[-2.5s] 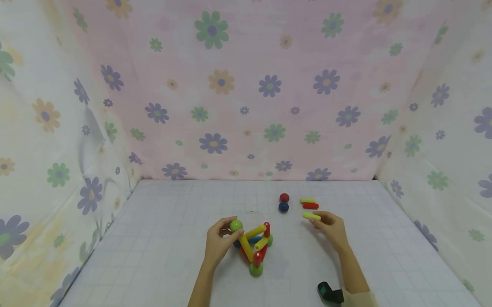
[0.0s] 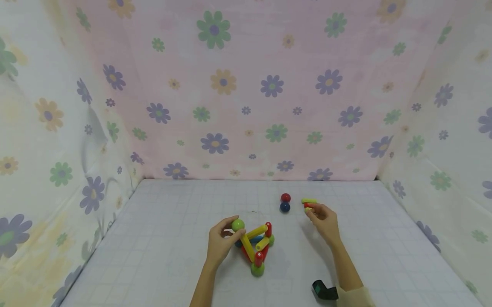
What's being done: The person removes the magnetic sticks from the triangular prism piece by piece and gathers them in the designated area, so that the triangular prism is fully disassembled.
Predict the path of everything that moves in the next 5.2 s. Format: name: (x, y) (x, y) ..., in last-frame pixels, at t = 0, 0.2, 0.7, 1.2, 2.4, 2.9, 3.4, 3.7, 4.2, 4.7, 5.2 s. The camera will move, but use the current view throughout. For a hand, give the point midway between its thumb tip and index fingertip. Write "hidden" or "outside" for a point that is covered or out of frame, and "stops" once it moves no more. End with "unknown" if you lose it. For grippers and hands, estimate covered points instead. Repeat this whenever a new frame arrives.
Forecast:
short red magnetic stick: (268, 229) (268, 229) (268, 229) (269, 229) (281, 233) (279, 233) (291, 227) (296, 226) (312, 221) stops
left hand: (246, 225) (246, 224) (239, 223) (244, 240) stops
right hand: (313, 209) (297, 212) (274, 224) (270, 229) (283, 235) (282, 235) (293, 228) (299, 228) (317, 221) (322, 220) (322, 219)

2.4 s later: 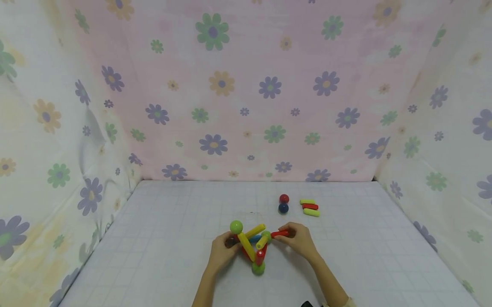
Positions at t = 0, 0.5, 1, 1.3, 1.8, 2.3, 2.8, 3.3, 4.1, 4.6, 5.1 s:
short red magnetic stick: (280, 234) (278, 233) (289, 228) (294, 226) (310, 222) (311, 221) (311, 219) stops
right hand: (281, 235) (280, 236) (291, 229) (297, 228) (315, 222) (320, 221) (320, 220) (320, 219) (322, 218) (311, 214) (290, 217)

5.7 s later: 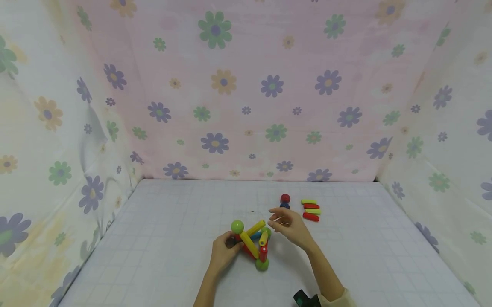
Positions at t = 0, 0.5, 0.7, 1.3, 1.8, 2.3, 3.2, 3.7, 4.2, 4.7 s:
right hand: (273, 218) (265, 221) (264, 221) (258, 223) (262, 224) (261, 226) (261, 228) (261, 230) (261, 228) (269, 223)

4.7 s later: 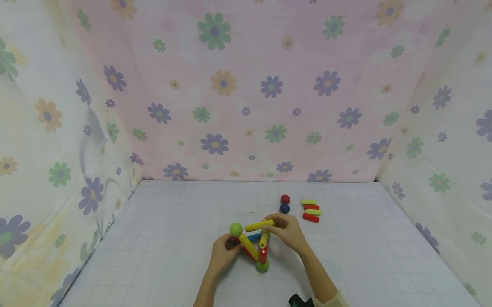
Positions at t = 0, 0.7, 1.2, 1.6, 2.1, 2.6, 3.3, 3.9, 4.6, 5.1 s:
long yellow magnetic stick: (260, 225) (287, 221) (308, 214) (316, 211) (328, 208) (336, 207) stops
right hand: (269, 224) (299, 219) (321, 212) (330, 210) (342, 207) (350, 206) (352, 208) (355, 209) (335, 211) (310, 216)

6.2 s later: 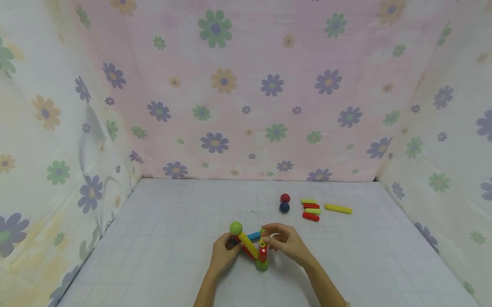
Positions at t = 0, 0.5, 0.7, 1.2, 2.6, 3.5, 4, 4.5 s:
long yellow magnetic stick: (264, 240) (264, 240) (264, 239) (268, 235) (278, 229) (273, 232) (273, 234) (274, 236)
magnetic stick-and-ball prism structure: (251, 245) (252, 245) (252, 245) (252, 245) (243, 234) (238, 225) stops
left hand: (246, 240) (246, 241) (246, 241) (246, 241) (236, 235) (239, 235) (234, 235) (234, 236)
right hand: (268, 234) (263, 243) (263, 243) (270, 235) (284, 228) (282, 231) stops

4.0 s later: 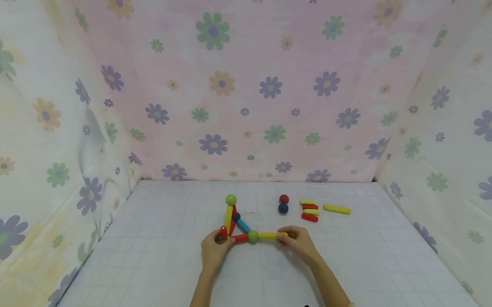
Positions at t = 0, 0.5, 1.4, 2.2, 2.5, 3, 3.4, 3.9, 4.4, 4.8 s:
long yellow magnetic stick: (272, 235) (273, 237) (278, 231) (321, 217) (333, 215) (336, 215) stops
magnetic stick-and-ball prism structure: (236, 224) (236, 225) (235, 223) (236, 224) (236, 224) (237, 225) (237, 224) (237, 225) (238, 225) (244, 231)
right hand: (283, 234) (283, 234) (289, 231) (335, 219) (347, 218) (351, 216) (351, 214) (355, 213) (355, 215) (339, 211)

